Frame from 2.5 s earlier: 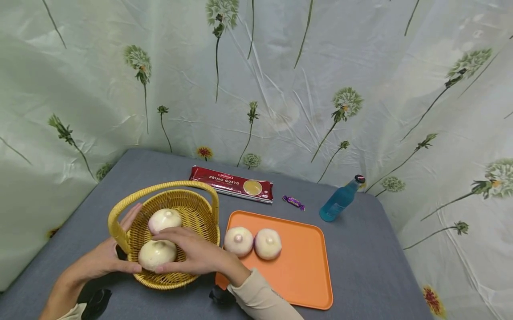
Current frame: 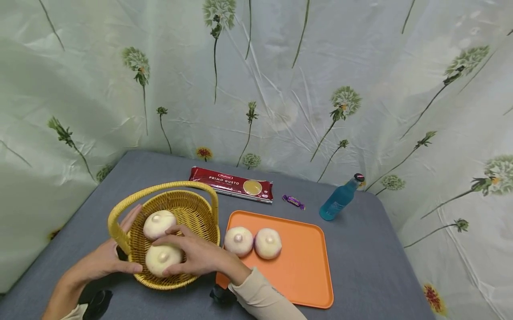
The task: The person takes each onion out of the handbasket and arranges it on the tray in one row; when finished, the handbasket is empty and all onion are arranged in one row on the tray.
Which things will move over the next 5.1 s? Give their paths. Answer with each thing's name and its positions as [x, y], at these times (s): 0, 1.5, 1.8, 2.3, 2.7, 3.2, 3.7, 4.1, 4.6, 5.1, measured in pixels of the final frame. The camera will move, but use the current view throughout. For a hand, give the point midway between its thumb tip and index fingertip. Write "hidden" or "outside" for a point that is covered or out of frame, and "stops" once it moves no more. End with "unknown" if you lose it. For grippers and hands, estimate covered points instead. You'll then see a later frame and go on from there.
white onion: [163, 259] [191, 254] [204, 248] [231, 239] [247, 235] [264, 234] [280, 237] [286, 239] [293, 239] [294, 244]
right hand: [153, 262] [182, 257] [196, 253] [223, 242] [241, 238] [258, 235] [274, 237] [282, 238] [289, 238] [290, 242]

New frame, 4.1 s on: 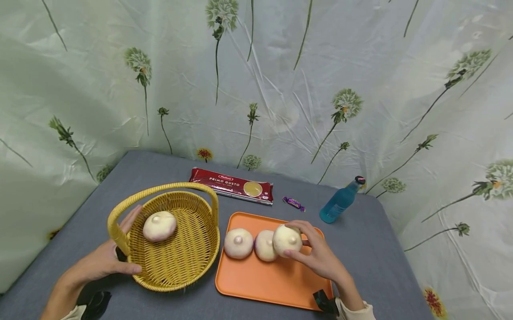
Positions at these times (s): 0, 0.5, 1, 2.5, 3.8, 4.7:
white onion: [287, 241] [294, 242] [295, 246] stops
right hand: [282, 240] [290, 240] [290, 244] [290, 245] [239, 243] [167, 241]

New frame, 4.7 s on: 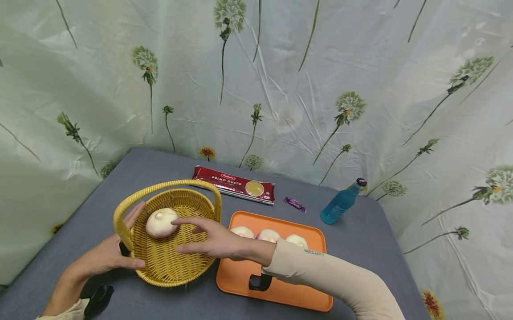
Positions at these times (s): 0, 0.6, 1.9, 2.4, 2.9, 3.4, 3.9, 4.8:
white onion with purple tinge: [162, 223] [162, 223] [162, 223] [164, 226] [163, 223] [164, 238] [187, 241] [261, 230]
right hand: [170, 237] [153, 216] [155, 221] [154, 226] [153, 225] [156, 237] [181, 243] [256, 228]

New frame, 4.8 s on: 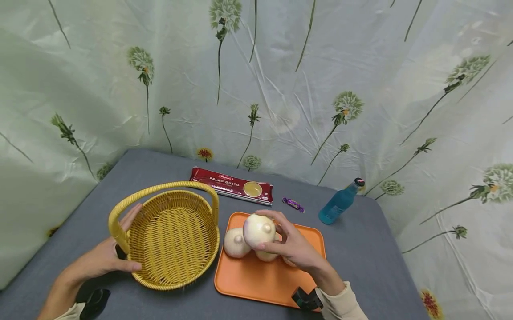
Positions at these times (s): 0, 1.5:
white onion with purple tinge: [259, 231] [320, 246]
right hand: [254, 229] [318, 241]

